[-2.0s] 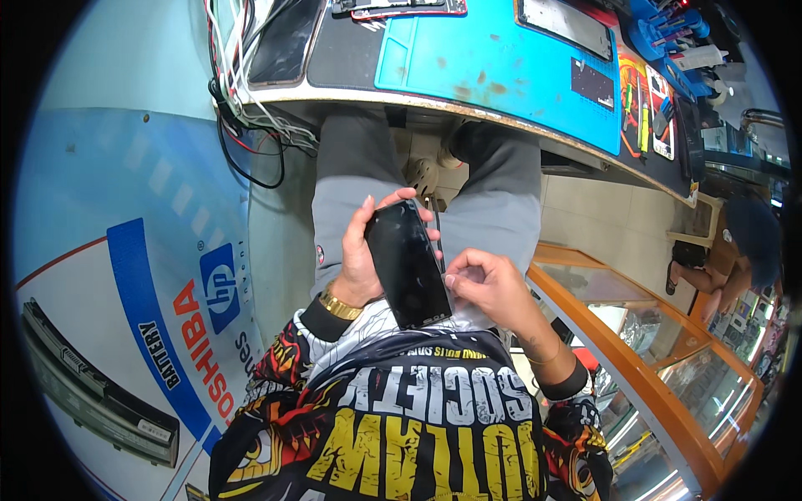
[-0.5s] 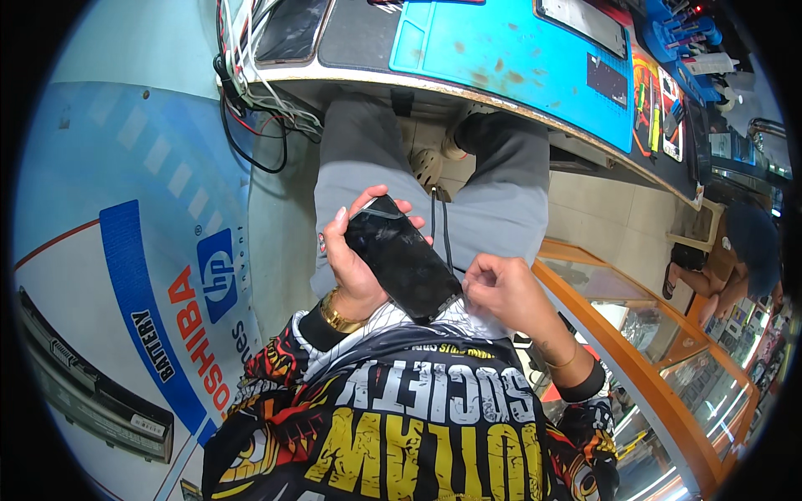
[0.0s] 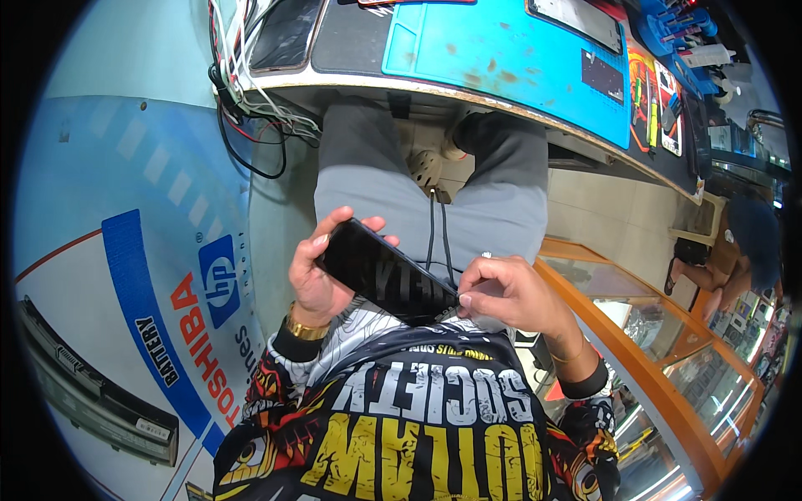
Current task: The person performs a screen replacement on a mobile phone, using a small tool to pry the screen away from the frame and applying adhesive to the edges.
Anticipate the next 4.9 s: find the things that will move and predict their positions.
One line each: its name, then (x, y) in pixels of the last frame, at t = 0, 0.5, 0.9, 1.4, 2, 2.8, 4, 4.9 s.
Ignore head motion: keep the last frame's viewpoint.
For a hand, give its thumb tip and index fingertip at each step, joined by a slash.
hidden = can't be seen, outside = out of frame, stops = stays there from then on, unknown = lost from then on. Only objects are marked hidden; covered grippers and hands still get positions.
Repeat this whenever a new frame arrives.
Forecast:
dark blue smartphone: (387, 273) (411, 280) (406, 290) (414, 283) (408, 275) (408, 280) (424, 283) (425, 282)
thin translucent plastic pry card: (456, 304) (478, 297) (462, 295) (460, 287) (458, 278) (454, 279) (464, 284) (456, 285)
left hand: (311, 235)/(346, 203) (333, 251)/(351, 235) (367, 271)/(376, 270) (422, 276)/(422, 271) (426, 258)/(430, 258) (430, 268)/(430, 266) (417, 271)/(414, 268) (417, 270)/(417, 267)
right hand: (463, 300)/(466, 299) (485, 289)/(487, 281) (469, 300)/(470, 292) (453, 288)/(454, 280) (464, 275)/(467, 268) (463, 281)/(464, 274) (472, 276)/(469, 269) (469, 302)/(463, 286)

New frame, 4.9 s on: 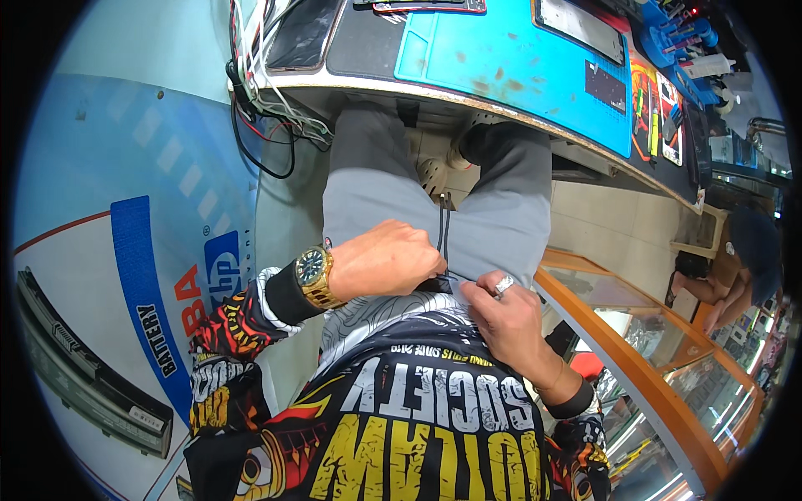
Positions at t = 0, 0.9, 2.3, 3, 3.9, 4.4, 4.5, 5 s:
dark blue smartphone: (429, 286) (426, 284) (397, 285) (404, 291) (410, 251) (497, 51) (497, 62) (505, 68)
thin translucent plastic pry card: (459, 289) (445, 290) (447, 294) (457, 304) (477, 266) (564, 74) stops
left hand: (421, 273)/(420, 271) (429, 272)/(422, 268) (387, 300)/(397, 279) (397, 303)/(407, 285) (403, 259)/(408, 241) (486, 57)/(494, 35) (479, 66)/(486, 44) (481, 77)/(503, 57)
right hand: (471, 306)/(466, 290) (462, 308)/(456, 283) (458, 307)/(460, 297) (467, 315)/(465, 299) (486, 271)/(484, 257) (574, 84)/(573, 67) (569, 88)/(569, 72) (566, 85)/(566, 77)

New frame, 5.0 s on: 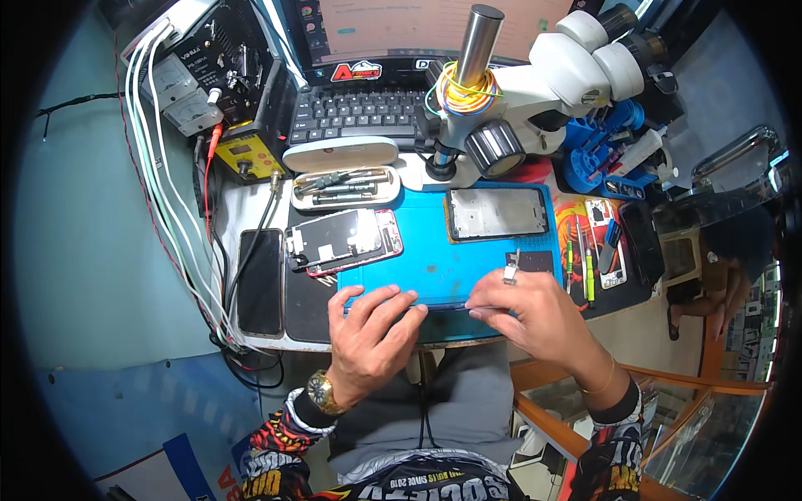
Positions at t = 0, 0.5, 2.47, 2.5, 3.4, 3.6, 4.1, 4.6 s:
dark blue smartphone: (424, 317) (409, 314) (415, 298) stops
thin translucent plastic pry card: (474, 309) (474, 299) (475, 293) (475, 292) (470, 287) (478, 290) (484, 323) (470, 320)
left hand: (408, 320)/(419, 310) (426, 309)/(356, 267) (437, 309)/(439, 294) (439, 310)/(441, 295) (451, 311)/(448, 295) (452, 310)/(447, 293) (452, 315)/(446, 300) (447, 325)/(447, 298)
right hand: (479, 314)/(479, 305) (479, 307)/(479, 300) (476, 297)/(477, 291) (476, 296)/(477, 290) (474, 294)/(474, 286) (480, 298)/(480, 287) (497, 325)/(490, 304) (482, 322)/(481, 298)

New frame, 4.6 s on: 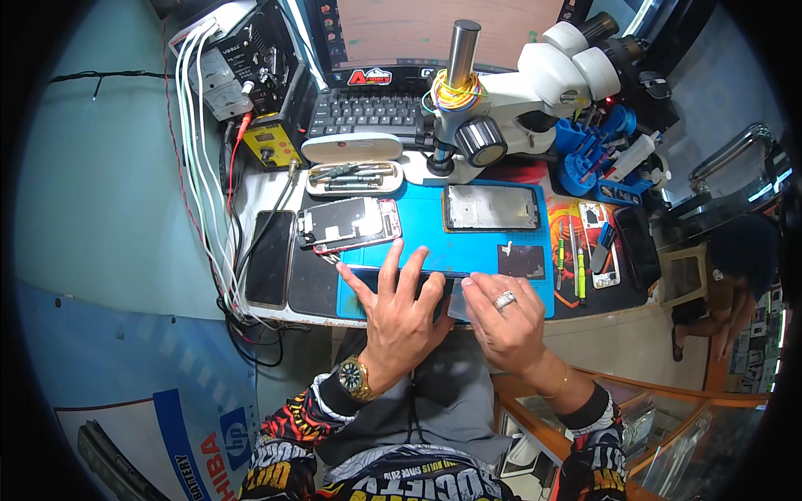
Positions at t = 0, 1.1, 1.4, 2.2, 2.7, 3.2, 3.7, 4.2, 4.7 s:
dark blue smartphone: (406, 283) (405, 280) (410, 282) (391, 286) (389, 288) (379, 287) (391, 298) (397, 285) (436, 265)
thin translucent plastic pry card: (459, 302) (448, 293) (451, 291) (427, 289) (411, 289) (394, 282) (408, 278) (417, 281) (470, 308)
left hand: (439, 311)/(439, 281) (439, 308)/(438, 278) (415, 297)/(411, 270) (401, 283)/(392, 266) (401, 282)/(394, 267) (396, 288)/(379, 242) (417, 307)/(349, 266) (406, 295)/(362, 261) (436, 277)/(415, 242)
right hand: (471, 306)/(469, 281) (464, 298)/(461, 270) (465, 298)/(463, 272) (443, 294)/(440, 271) (427, 294)/(423, 270) (409, 291)/(405, 269) (410, 285)/(414, 279) (430, 292)/(425, 281) (464, 304)/(467, 293)

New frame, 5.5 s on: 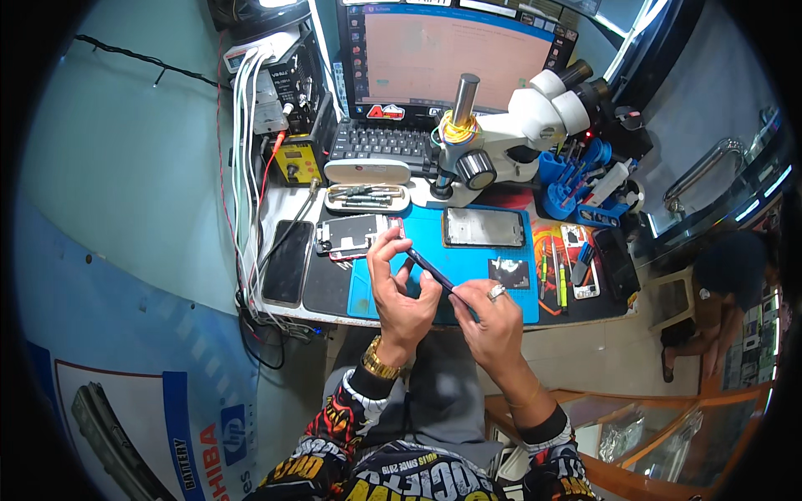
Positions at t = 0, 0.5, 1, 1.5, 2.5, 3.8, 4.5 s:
dark blue smartphone: (435, 276) (418, 283) (414, 286) (413, 285) (420, 267) (399, 285) (404, 281)
thin translucent plastic pry card: (461, 307) (459, 302) (459, 301) (467, 292) (469, 259) (417, 305) (422, 297)
left hand: (427, 276)/(409, 241) (384, 265)/(364, 239) (380, 271)/(365, 249) (375, 271)/(369, 247) (420, 291)/(433, 257) (428, 286)/(379, 280) (434, 283)/(384, 275)
right hand: (454, 302)/(460, 291) (467, 311)/(468, 299) (470, 308)/(470, 296) (470, 296)/(472, 288) (466, 265)/(464, 259) (428, 314)/(418, 285) (436, 309)/(426, 280)

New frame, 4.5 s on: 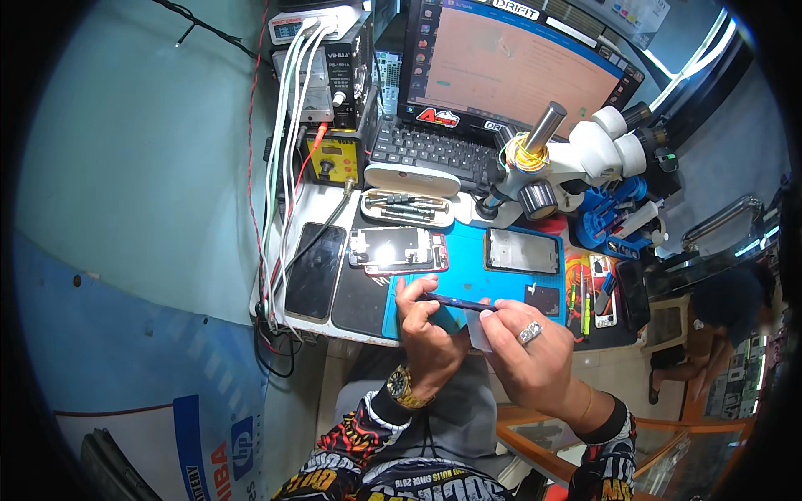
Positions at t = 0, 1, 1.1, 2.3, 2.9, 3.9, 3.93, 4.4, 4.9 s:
dark blue smartphone: (451, 307) (485, 300) (490, 302) (502, 296) (502, 302) (483, 304) (483, 305) (479, 307) (436, 289)
thin translucent plastic pry card: (480, 332) (532, 273) (536, 279) (573, 289) (555, 305) (544, 322) (543, 324) (545, 324) (518, 333)
left hand: (477, 309)/(434, 303) (519, 311)/(479, 292) (523, 312)/(483, 294) (533, 312)/(520, 283) (523, 319)/(508, 293) (515, 313)/(464, 298) (514, 314)/(463, 298) (507, 316)/(454, 295) (459, 284)/(393, 261)
right hand: (491, 344)/(488, 316) (533, 282)/(519, 274) (538, 287)/(523, 278) (560, 301)/(557, 283) (553, 321)/(553, 290) (548, 335)/(547, 306) (547, 336)/(546, 307) (532, 332)/(538, 308) (504, 327)/(509, 311)

